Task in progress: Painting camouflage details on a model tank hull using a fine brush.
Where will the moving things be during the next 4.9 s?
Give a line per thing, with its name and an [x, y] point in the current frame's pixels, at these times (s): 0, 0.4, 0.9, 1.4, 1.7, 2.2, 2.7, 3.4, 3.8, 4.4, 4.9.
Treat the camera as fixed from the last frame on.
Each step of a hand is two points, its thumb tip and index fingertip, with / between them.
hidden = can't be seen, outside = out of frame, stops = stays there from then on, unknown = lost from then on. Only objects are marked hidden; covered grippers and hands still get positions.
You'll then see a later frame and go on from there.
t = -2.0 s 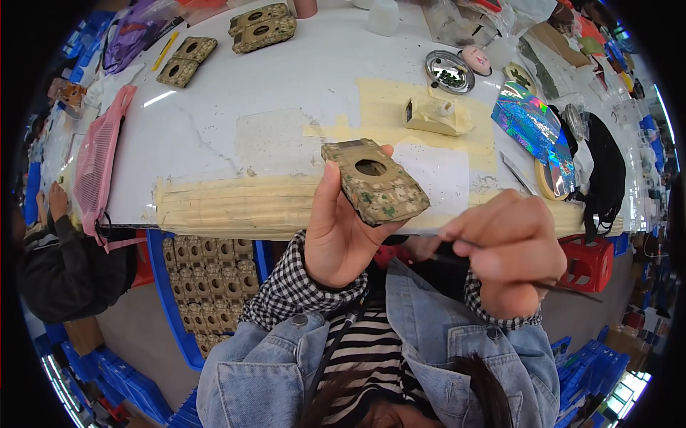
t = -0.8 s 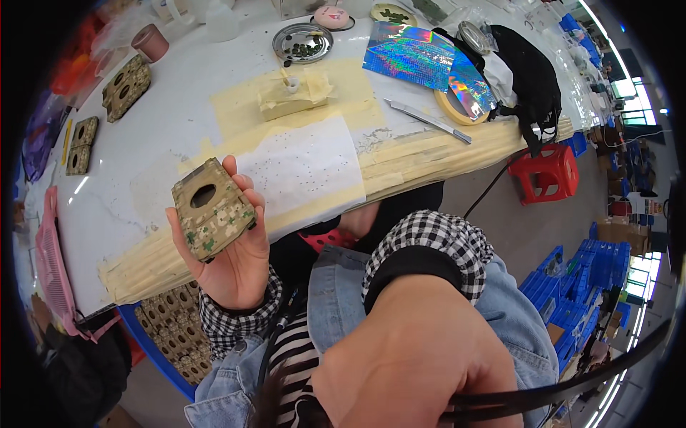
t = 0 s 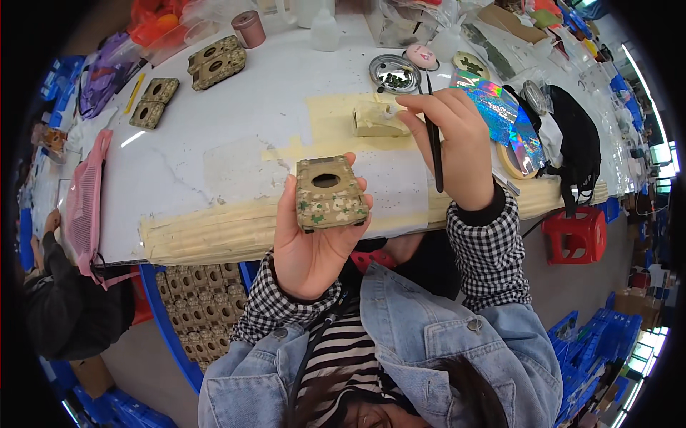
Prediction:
camouflage model tank hull: [330, 193] [340, 191] [353, 193] [352, 194] [351, 193] [344, 195] [290, 198] [313, 201] [317, 201] [317, 202] hidden
black tweezers: [434, 137] [422, 128] [437, 187] [428, 188] [426, 188] [469, 153] [456, 142] [459, 177] stops
small pale applicator stick: [399, 109] [389, 107] [390, 181] [382, 181] [379, 180] [412, 125] [397, 112] stops
left hand: [286, 177]/[349, 157] [296, 176]/[356, 158] [303, 177]/[360, 156] [302, 179]/[359, 160] [301, 178]/[358, 160] [291, 182]/[354, 161] [241, 188]/[311, 155] [258, 183]/[330, 153] stops
right hand: [407, 116]/[411, 105] [396, 113]/[404, 104] [383, 190]/[382, 167] [377, 187]/[378, 171] [374, 187]/[375, 170] [426, 125]/[425, 115] [425, 112]/[430, 88] [434, 184]/[425, 182] stops

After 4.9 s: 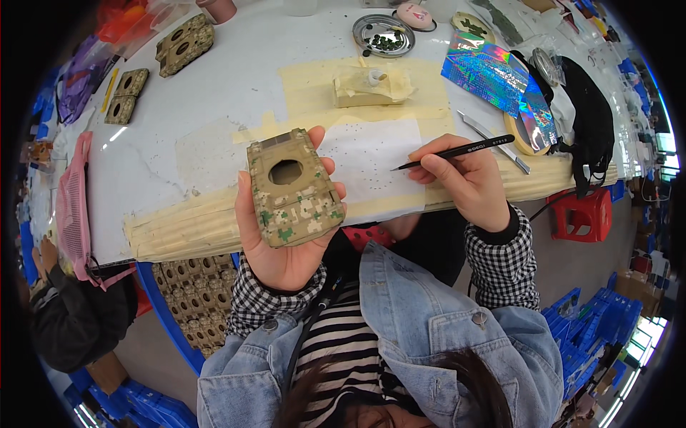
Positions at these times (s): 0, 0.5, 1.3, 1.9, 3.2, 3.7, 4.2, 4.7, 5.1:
camouflage model tank hull: hidden hidden [297, 183] [336, 173] stops
black tweezers: [454, 152] [455, 152] [465, 149] [476, 172] [452, 170] [450, 173] stops
right hand: [427, 159]/[415, 159] [427, 158]/[415, 158] [438, 153]/[424, 151] [399, 198]/[381, 176] [360, 206]/[351, 176] stops

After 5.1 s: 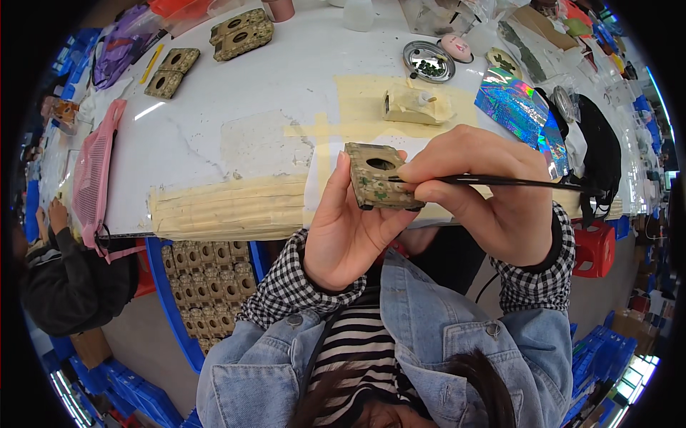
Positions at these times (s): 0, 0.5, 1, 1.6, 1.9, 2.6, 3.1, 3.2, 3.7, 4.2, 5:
camouflage model tank hull: [383, 175] [384, 176] [383, 175] [382, 173] [383, 177] [384, 180] [383, 180] [383, 180] [352, 166] [294, 142] [238, 126]
black tweezers: [489, 180] hidden hidden [499, 191] [480, 254] [477, 260] [475, 264] [475, 264] [569, 264] [370, 297] [425, 263]

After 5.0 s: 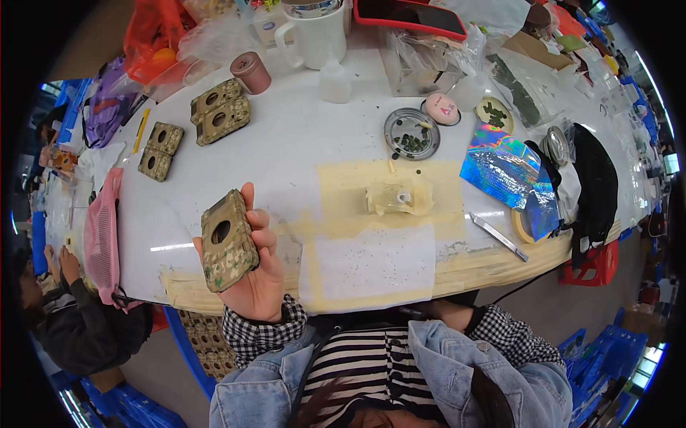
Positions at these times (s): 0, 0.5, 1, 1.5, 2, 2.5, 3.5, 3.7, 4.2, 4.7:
camouflage model tank hull: [228, 241] [228, 235] [226, 232] [224, 237] [230, 231] [233, 229] [315, 230] [326, 229] [333, 238] [338, 240]
black tweezers: [416, 314] hidden hidden hidden hidden hidden [556, 305] [512, 292] [461, 239] [453, 236]
left hand: [195, 244]/[251, 185] [196, 240]/[250, 183] [196, 241]/[251, 181] [193, 246]/[250, 183] [197, 239]/[253, 180] [200, 238]/[254, 181] [271, 224]/[327, 195] [280, 222]/[339, 199] [287, 229]/[345, 214] [294, 232]/[348, 216]
right hand: [418, 322]/[407, 306] [425, 310]/[416, 297] [419, 291]/[414, 273] [416, 297]/[408, 279] [350, 319]/[340, 315] [361, 294]/[354, 285] [606, 323]/[531, 306] [492, 303]/[496, 281] [433, 211]/[440, 200] [427, 205]/[437, 197]

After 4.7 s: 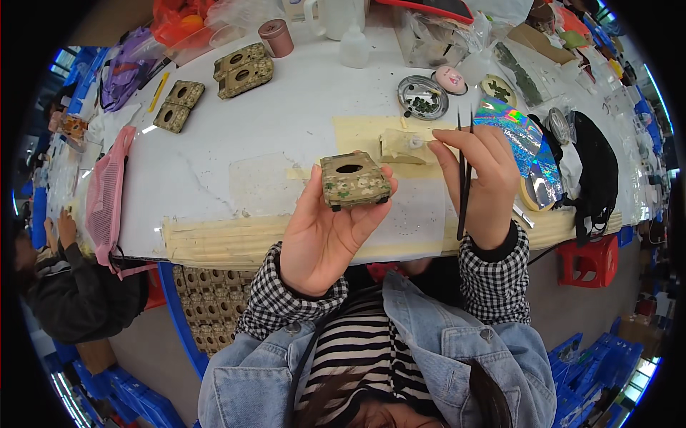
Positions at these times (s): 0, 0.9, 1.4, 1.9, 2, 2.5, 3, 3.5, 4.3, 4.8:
camouflage model tank hull: [354, 179] [374, 195] [374, 195] [331, 189] [331, 190] [344, 187] [338, 190] [333, 194] [318, 208] [311, 205]
black tweezers: [464, 177] [470, 206] [469, 207] [461, 163] [451, 166] [488, 225] [483, 222] hidden hidden hidden
small pale applicator stick: [429, 142] [414, 183] [412, 185] [429, 135] [423, 139] [427, 145] stops
left hand: [311, 169]/[364, 155] [324, 179]/[381, 169] [325, 178]/[381, 169] [285, 180]/[337, 155] [280, 182]/[336, 156] [285, 178]/[345, 152] unknown
right hand: [439, 148]/[448, 138] [422, 178]/[419, 178] [423, 177]/[423, 173] [438, 134]/[447, 128] [429, 139]/[438, 127] [462, 218]/[463, 202] [458, 217]/[452, 212] outside outside outside

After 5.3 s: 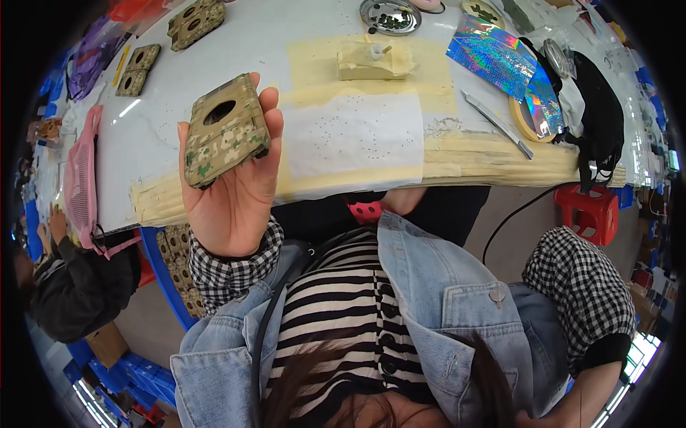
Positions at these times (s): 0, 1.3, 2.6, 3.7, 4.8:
left hand: [180, 130]/[252, 82] [186, 138]/[207, 110] outside outside outside
right hand: outside [609, 315]/[544, 305] unknown

